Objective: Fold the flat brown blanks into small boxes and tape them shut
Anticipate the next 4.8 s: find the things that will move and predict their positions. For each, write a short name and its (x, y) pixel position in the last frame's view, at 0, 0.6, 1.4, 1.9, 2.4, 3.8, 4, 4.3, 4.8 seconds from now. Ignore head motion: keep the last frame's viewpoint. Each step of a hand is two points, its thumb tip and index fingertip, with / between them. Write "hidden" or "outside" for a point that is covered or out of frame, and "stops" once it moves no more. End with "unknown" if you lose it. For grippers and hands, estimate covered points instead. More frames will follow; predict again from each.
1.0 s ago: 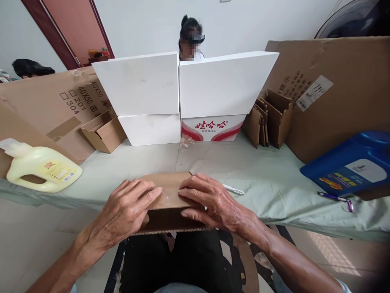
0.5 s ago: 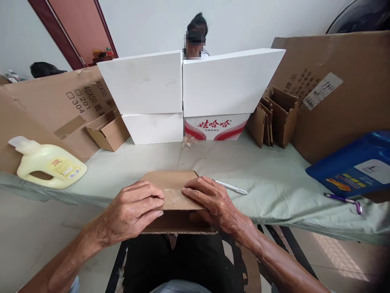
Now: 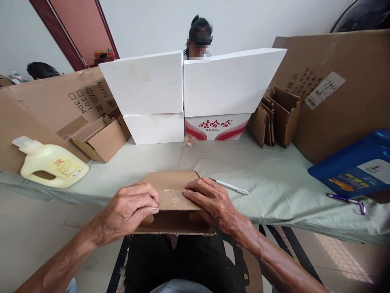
small brown cardboard box: (174, 202) (175, 204) (173, 205) (174, 204) (175, 203) (173, 185) (174, 186) (173, 188) (172, 191)
left hand: (157, 204)/(157, 213) (154, 215)/(154, 212) (154, 216)/(156, 228) (169, 212)/(171, 217) (173, 210)/(175, 215) (152, 188)/(154, 173) (150, 184)/(151, 171) (137, 187)/(140, 167) (137, 188)/(134, 172)
right hand: (193, 198)/(183, 195) (196, 206)/(185, 202) (196, 210)/(185, 205) (193, 212)/(182, 210) (192, 212)/(182, 208) (218, 197)/(196, 161) unknown

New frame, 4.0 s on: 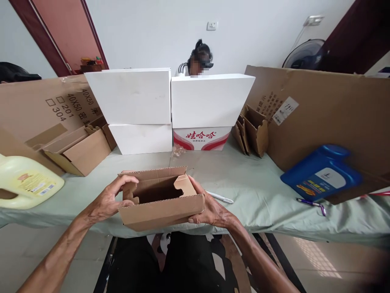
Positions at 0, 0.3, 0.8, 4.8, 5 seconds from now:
left hand: (135, 199)/(137, 183) (120, 204)/(125, 181) (120, 205)/(118, 186) (73, 155)/(73, 154) (68, 164)/(66, 165)

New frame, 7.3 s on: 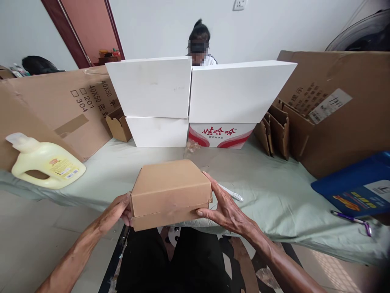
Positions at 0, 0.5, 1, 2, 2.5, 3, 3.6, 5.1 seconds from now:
small brown cardboard box: (171, 194) (168, 191) (169, 189) (166, 190) (167, 190) (165, 187) (163, 194) (166, 195)
white craft knife: (230, 192) (230, 192) (216, 183) (148, 189) (151, 186) (221, 167) (220, 191) hidden
left hand: (134, 193)/(138, 207) (145, 224)/(135, 173) (145, 218)/(133, 180) (144, 219)/(136, 200) (143, 217)/(135, 199) (141, 213)/(132, 196) (134, 218)/(127, 197) (136, 223)/(140, 184)
right hand: (196, 209)/(200, 172) (193, 178)/(192, 178) (225, 187)/(227, 191) (174, 184)/(186, 193) (175, 182)/(191, 188) (229, 173)/(229, 173) (221, 188)/(220, 184) (189, 161)/(195, 170)

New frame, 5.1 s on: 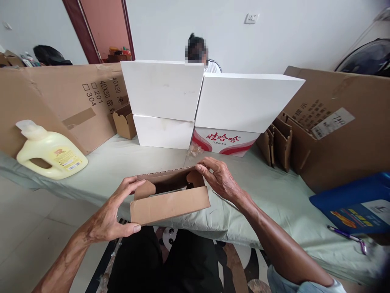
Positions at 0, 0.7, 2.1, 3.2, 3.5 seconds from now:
small brown cardboard box: (169, 195) (167, 198) (166, 185) (165, 190) (170, 193)
left hand: (138, 220)/(144, 182) (153, 177)/(160, 175) (144, 203)/(152, 187) (129, 205)/(127, 190) (135, 207)/(128, 194)
right hand: (196, 164)/(200, 173) (190, 171)/(191, 176) (187, 192)/(189, 199) (191, 202)/(195, 195) (197, 199)/(202, 189)

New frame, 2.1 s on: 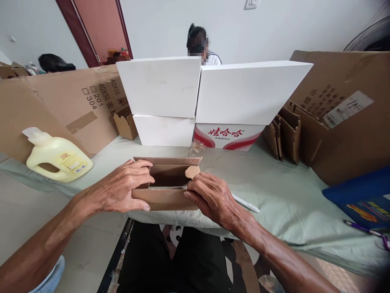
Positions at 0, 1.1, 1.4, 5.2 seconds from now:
small brown cardboard box: (167, 184) (166, 189) (171, 191) hidden
left hand: (147, 202)/(153, 187) (132, 205)/(129, 191) (138, 207)/(130, 195) (137, 179)/(137, 171)
right hand: (187, 190)/(190, 197) (192, 200)/(197, 193) (199, 197)/(203, 186) unknown

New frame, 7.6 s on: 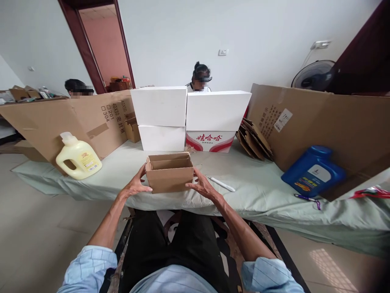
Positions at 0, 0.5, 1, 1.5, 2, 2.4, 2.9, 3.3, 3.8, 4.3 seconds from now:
small brown cardboard box: (170, 173) (170, 175) (169, 178) (175, 176) (175, 179) (175, 179) (173, 182) (173, 182) (172, 181) (172, 179)
white craft knife: (222, 184) (222, 184) (222, 184) (222, 184) (214, 181) (217, 160) (178, 178) (180, 180) (180, 180) (187, 173)
left hand: (152, 188)/(149, 163) (154, 187)/(151, 170) (144, 169)/(151, 180) (158, 195)/(150, 164) (157, 197)/(150, 166) (157, 198)/(150, 168) (158, 200)/(151, 169) (158, 201)/(150, 169) (157, 200)/(150, 168) (154, 197)/(150, 169)
right hand: (185, 184)/(186, 167) (184, 188)/(183, 172) (186, 187)/(187, 169) (193, 174)/(193, 177) (213, 180)/(215, 181) (218, 165)/(214, 169) (186, 177)/(186, 182) (188, 180)/(188, 184) (187, 179)/(191, 184) (192, 172)/(197, 176)

